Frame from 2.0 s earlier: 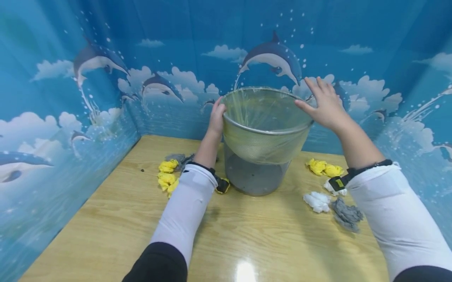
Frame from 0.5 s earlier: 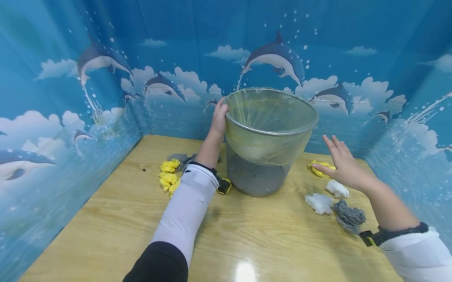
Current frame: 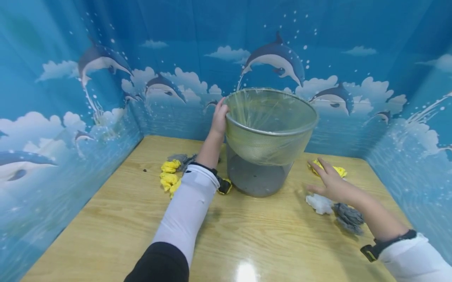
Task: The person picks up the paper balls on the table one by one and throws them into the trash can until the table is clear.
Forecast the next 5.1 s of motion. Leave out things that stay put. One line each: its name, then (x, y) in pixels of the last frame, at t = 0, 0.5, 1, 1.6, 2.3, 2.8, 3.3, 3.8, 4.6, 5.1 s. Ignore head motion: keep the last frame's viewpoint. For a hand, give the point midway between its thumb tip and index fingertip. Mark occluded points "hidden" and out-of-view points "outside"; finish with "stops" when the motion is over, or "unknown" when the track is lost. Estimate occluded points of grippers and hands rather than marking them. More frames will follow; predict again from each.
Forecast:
white crumpled paper ball: (319, 204) (319, 204) (319, 204) (313, 202) (314, 204) (313, 204) (312, 204) (314, 195) (318, 179) (328, 156)
right hand: (306, 174) (301, 191) (302, 199) (307, 204) stops

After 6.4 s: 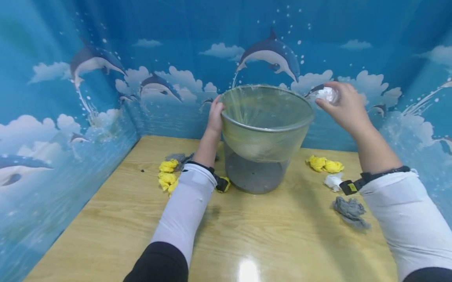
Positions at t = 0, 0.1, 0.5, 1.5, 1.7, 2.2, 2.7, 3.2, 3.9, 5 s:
white crumpled paper ball: (327, 95) (320, 94) (304, 95) (280, 112) hidden hidden hidden hidden hidden hidden
right hand: (321, 90) (314, 89) (296, 90) (280, 94) (281, 92) (288, 91) (306, 88) (324, 95) (333, 130) (335, 204)

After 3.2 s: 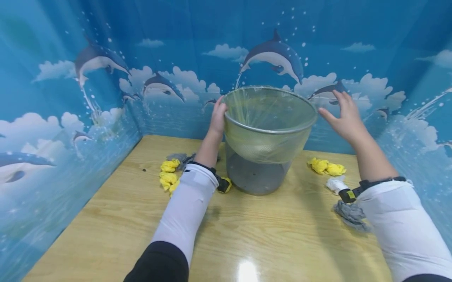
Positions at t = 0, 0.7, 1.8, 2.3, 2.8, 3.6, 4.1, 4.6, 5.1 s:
gray crumpled paper ball: (350, 215) (350, 215) (350, 215) (344, 210) (339, 206) (335, 203) (335, 195) (339, 172) (343, 148)
right hand: (327, 98) (336, 133) (336, 207) unknown

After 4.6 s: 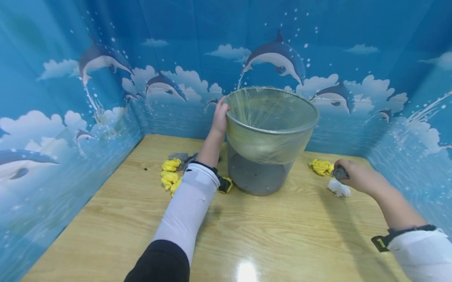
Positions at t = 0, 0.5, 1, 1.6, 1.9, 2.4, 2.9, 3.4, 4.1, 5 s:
gray crumpled paper ball: (340, 172) (345, 149) (342, 122) (336, 105) (329, 98) (305, 93) (290, 95) (280, 117) (270, 128) (270, 128)
right hand: (336, 175) (339, 150) (335, 122) (331, 103) (324, 96) (298, 89) (283, 92) (279, 87) (299, 86) (339, 97)

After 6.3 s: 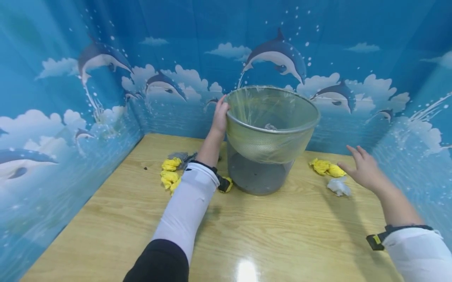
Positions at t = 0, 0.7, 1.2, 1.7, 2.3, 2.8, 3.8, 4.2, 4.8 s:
white crumpled paper ball: (339, 186) (339, 186) (332, 186) (332, 186) (333, 188) (335, 189) (338, 189) (340, 185) (344, 169)
right hand: (341, 153) (329, 178) (327, 184) (328, 186) (329, 189) (331, 189) (331, 191) (334, 186) (339, 169)

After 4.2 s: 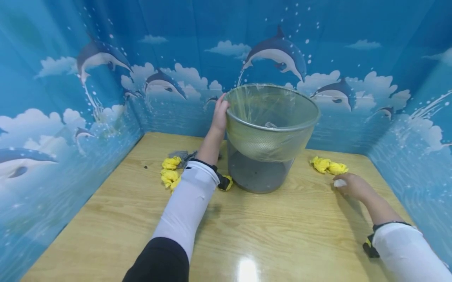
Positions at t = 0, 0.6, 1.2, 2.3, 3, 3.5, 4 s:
white crumpled paper ball: (340, 183) (344, 167) (346, 145) (330, 95) (302, 91) (291, 95) (279, 124)
right hand: (334, 184) (339, 168) (341, 145) (324, 94) (295, 90) (284, 95) (287, 91)

